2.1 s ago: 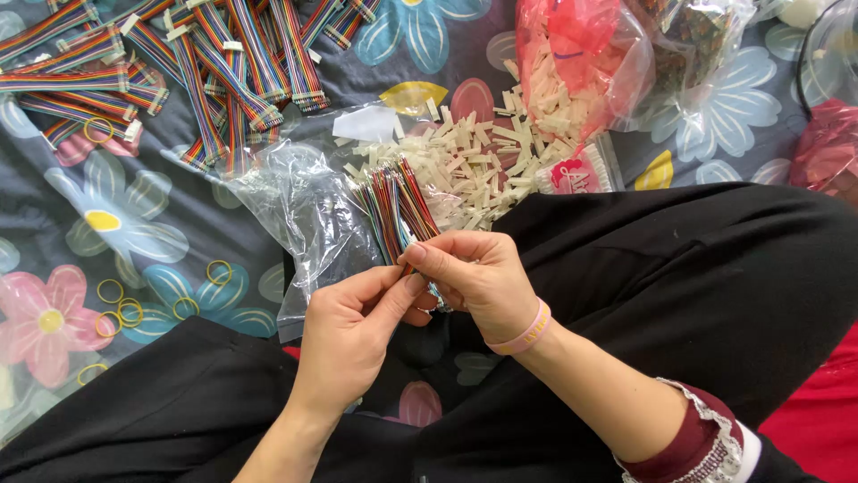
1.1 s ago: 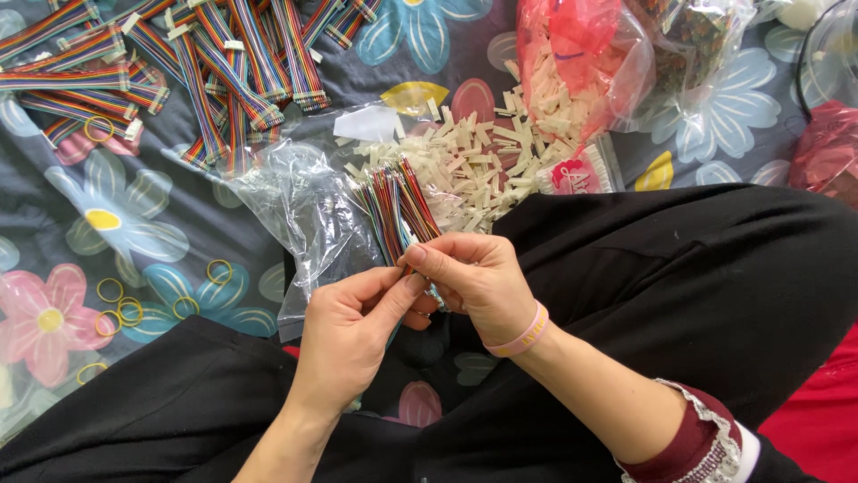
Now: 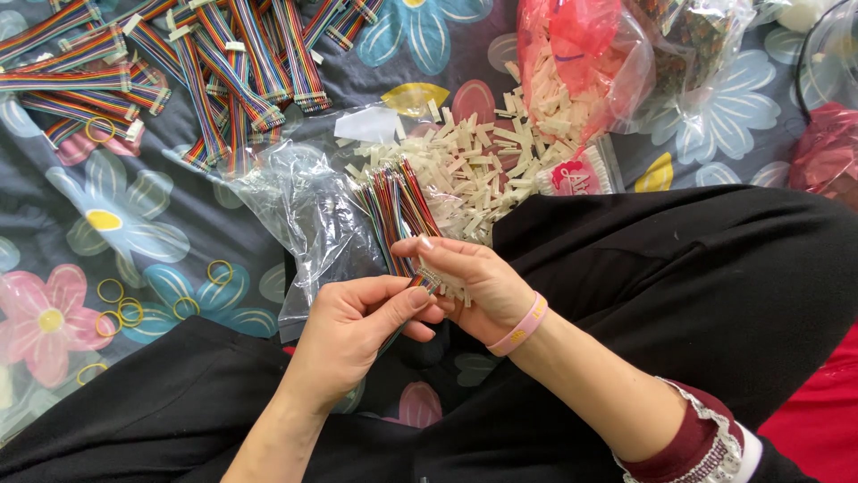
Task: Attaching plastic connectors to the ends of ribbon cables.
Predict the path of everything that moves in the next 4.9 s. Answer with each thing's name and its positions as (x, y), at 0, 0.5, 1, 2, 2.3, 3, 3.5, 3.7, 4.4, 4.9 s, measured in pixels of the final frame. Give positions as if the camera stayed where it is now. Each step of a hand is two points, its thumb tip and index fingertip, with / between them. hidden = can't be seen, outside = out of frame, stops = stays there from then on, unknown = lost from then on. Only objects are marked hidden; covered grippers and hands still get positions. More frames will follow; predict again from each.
rainbow ribbon cable: (386, 335) (376, 337) (363, 346) (409, 305) (406, 307) (408, 307) (410, 309) (410, 308) (410, 309) (335, 349)
white plastic connector: hidden (413, 265) (402, 280) (402, 281) (400, 290) (405, 291) (407, 293) (407, 292) (408, 294) (417, 288)
handful of white plastic connectors: (449, 284) (455, 292) (458, 305) (451, 284) (452, 291) (450, 278) (451, 277) (451, 277) (451, 278) (462, 282)
left hand: (426, 295)/(438, 308) (413, 291)/(427, 298) (403, 302)/(420, 307) (408, 310)/(424, 312) (407, 319)/(419, 328) (411, 321)/(420, 334) (411, 321)/(424, 330) (412, 322)/(424, 331) (413, 323)/(423, 333) (397, 318)/(401, 335)
right hand: (421, 246)/(399, 253) (412, 260)/(416, 262) (413, 287)/(392, 291) (410, 285)/(399, 281) (410, 298)/(395, 296) (416, 302)/(402, 296) (417, 304)/(406, 299) (418, 303)/(406, 297) (419, 304)/(407, 298) (428, 294)/(415, 287)

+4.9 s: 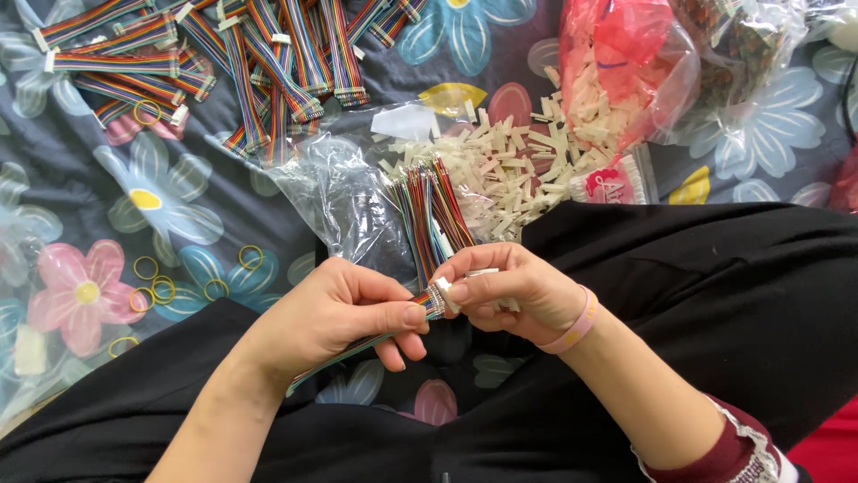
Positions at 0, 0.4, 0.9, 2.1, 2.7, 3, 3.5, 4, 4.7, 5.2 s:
rainbow ribbon cable: (362, 343) (360, 345) (359, 344) (349, 344) (347, 350) (348, 348) (367, 324) (365, 327) (356, 333) (395, 301)
white plastic connector: (445, 288) (443, 292) (440, 293) (428, 298) (430, 291) (428, 297) (428, 287) (426, 290) (426, 292) (432, 285)
handful of white plastic connectors: (491, 286) (488, 287) (481, 280) (472, 283) (473, 282) (468, 289) (472, 279) stops
left hand: (426, 317)/(428, 334) (428, 316)/(429, 338) (426, 317)/(422, 338) (413, 318)/(421, 328) (421, 311)/(432, 320) (406, 312)/(420, 330) (410, 288)/(414, 298) (401, 291)/(403, 310) (397, 284)/(398, 309) (407, 303)/(408, 324)
right hand: (456, 295)/(442, 287) (453, 298)/(438, 288) (449, 298)/(435, 289) (430, 303)/(430, 291) (430, 296)/(433, 288) (416, 305)/(419, 291) (427, 292)/(429, 285) (428, 295)/(429, 288) (429, 297)/(427, 289) (434, 288)/(433, 280)

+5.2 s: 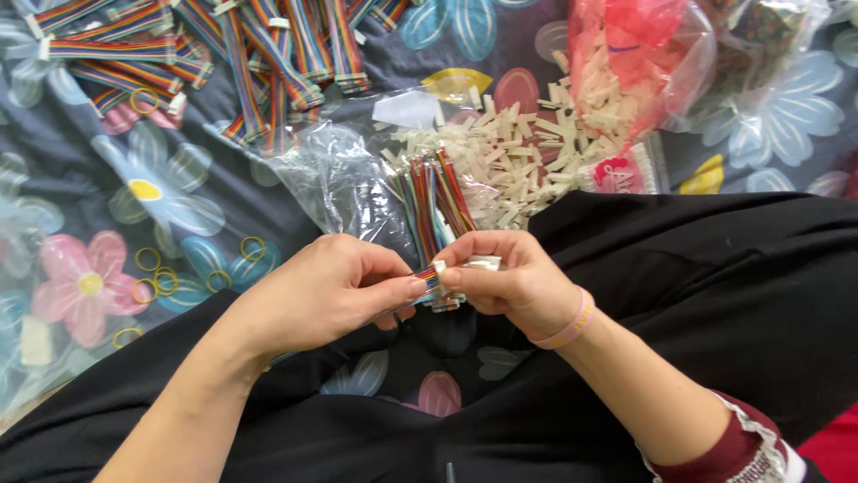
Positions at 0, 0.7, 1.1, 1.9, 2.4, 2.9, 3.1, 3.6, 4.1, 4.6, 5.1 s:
rainbow ribbon cable: (402, 290) (390, 289) (397, 287) (253, 100) stops
rainbow ribbon cable: hidden hidden hidden hidden (424, 227) (418, 240) (407, 231) (415, 195) (388, 207) (394, 223) (385, 258)
white plastic connector: (440, 274) (439, 275) (439, 274) (246, 35) stops
handful of white plastic connectors: (484, 263) (482, 266) (480, 270) hidden hidden (494, 306) (491, 310) (488, 292) (485, 277) (482, 283) hidden
left hand: (416, 291)/(416, 313) (419, 298)/(411, 321) (425, 289)/(414, 314) (431, 270)/(407, 277) (442, 268)/(427, 281) (414, 254)/(446, 247) (420, 256)/(438, 259) (452, 277)/(464, 264) (433, 239)/(446, 233) (416, 222)/(430, 221) (349, 185)/(368, 183)
right hand: (442, 276)/(441, 268) (437, 279)/(440, 271) (437, 275)/(439, 271) (452, 242)/(445, 249) (445, 255)/(446, 269) (440, 293)/(443, 306) (434, 289)/(444, 316) (443, 290)/(436, 292) (437, 290)/(435, 287) (435, 300)/(438, 302) (430, 334)/(424, 328)

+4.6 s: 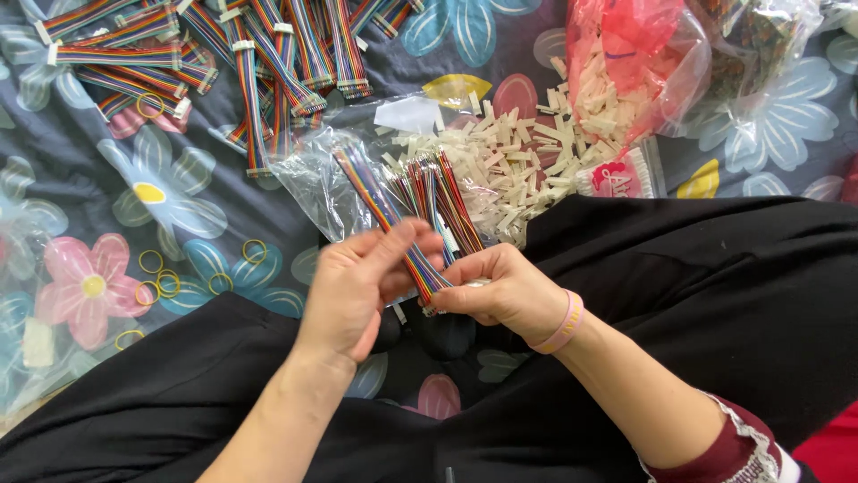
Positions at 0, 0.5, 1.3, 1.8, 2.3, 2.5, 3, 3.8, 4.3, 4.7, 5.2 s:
rainbow ribbon cable: (391, 225) (383, 260) (431, 327) (433, 333) (430, 336) (427, 335) (429, 334) (431, 334) (432, 330) (436, 342) (429, 334)
handful of white plastic connectors: (479, 284) hidden hidden hidden hidden (504, 251) (501, 252) (500, 253) (505, 252) hidden hidden
left hand: (413, 224)/(427, 223) (348, 188)/(366, 186) (464, 275)/(470, 282) (461, 279)/(468, 284) (459, 283)/(465, 281) (458, 279)/(463, 276) (459, 279)/(467, 280) (459, 277)/(466, 282) (456, 275)/(465, 282) (465, 279)/(474, 285) (449, 274)/(458, 276)
right hand: (433, 302)/(436, 304) (427, 335)/(421, 330) (447, 246)/(441, 253) (445, 246)/(439, 256) (451, 248)/(448, 255) (452, 248)/(449, 254) (451, 250)/(447, 252) (446, 249)/(443, 250) (451, 249)/(447, 251) (445, 249)/(441, 253) (455, 247)/(452, 258)

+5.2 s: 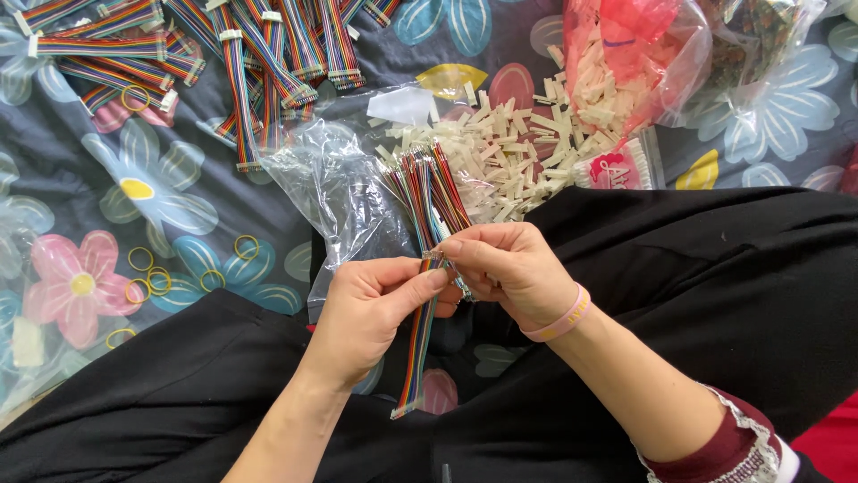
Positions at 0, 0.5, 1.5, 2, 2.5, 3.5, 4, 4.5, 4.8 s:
rainbow ribbon cable: (421, 335) (425, 346) (410, 298) (382, 327) (379, 336) (352, 337) (346, 341) stops
white plastic connector: hidden hidden (443, 238) (439, 249) (427, 270) (436, 285) (432, 286) stops
handful of white plastic connectors: hidden hidden (485, 270) (474, 269) (478, 294) (488, 287) (484, 285) (475, 271) (473, 270)
left hand: (441, 273)/(451, 275) (448, 281)/(458, 283) (439, 257)/(449, 260) (426, 274)/(437, 281) (433, 293)/(446, 296) (421, 307)/(428, 318) (421, 310)/(424, 320) stops
right hand: (447, 246)/(444, 256) (440, 248)/(435, 259) (456, 216)/(434, 221) (450, 245)/(426, 234) (437, 283)/(425, 274) (446, 290)/(436, 279) (442, 290)/(432, 278) (433, 295)/(428, 280) (435, 293)/(431, 283)

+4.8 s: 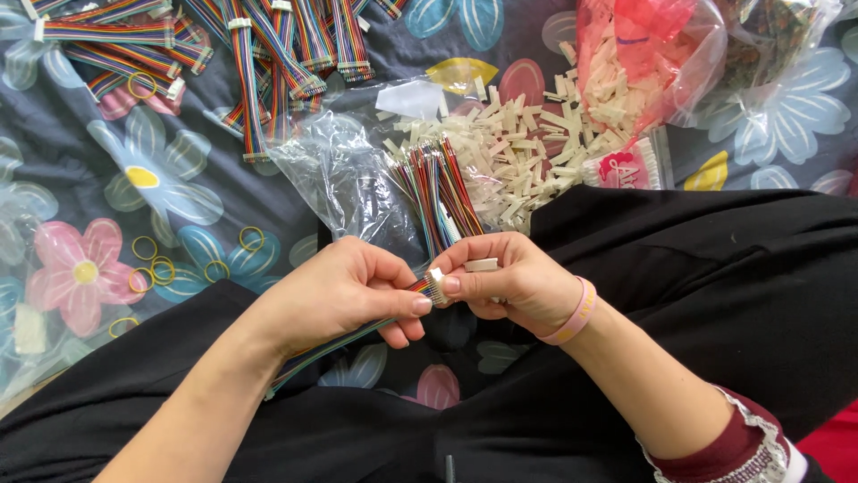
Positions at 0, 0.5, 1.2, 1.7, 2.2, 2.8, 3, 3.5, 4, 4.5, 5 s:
rainbow ribbon cable: (349, 337) (356, 324) (392, 274) (405, 271) (244, 95) stops
rainbow ribbon cable: hidden hidden hidden hidden hidden (395, 213) (392, 225) (391, 237) (419, 196) (383, 217) (368, 242)
white plastic connector: (436, 284) (438, 276) (438, 263) (432, 263) (229, 26) stops
handful of white plastic connectors: (483, 267) (487, 261) (488, 255) (485, 255) (519, 244) (498, 289) (490, 308) (482, 307) hidden hidden hidden
left hand: (427, 310)/(432, 314) (422, 297)/(435, 309) (421, 279)/(415, 299) (410, 267)/(422, 287) (460, 270)/(415, 273) (416, 277)/(411, 280) (437, 303)/(452, 259) (383, 233)/(426, 220) (389, 214)/(419, 177) (422, 244)/(434, 236) (332, 174)/(354, 174)
right hand: (444, 289)/(439, 279) (435, 279)/(435, 267) (438, 264)/(439, 255) (436, 264)/(436, 254) (497, 192)/(477, 185) (429, 284)/(439, 315) (441, 290)/(462, 321) (435, 289)/(432, 314) (441, 269)/(436, 286) (423, 297)/(431, 311) (413, 311)/(417, 325)

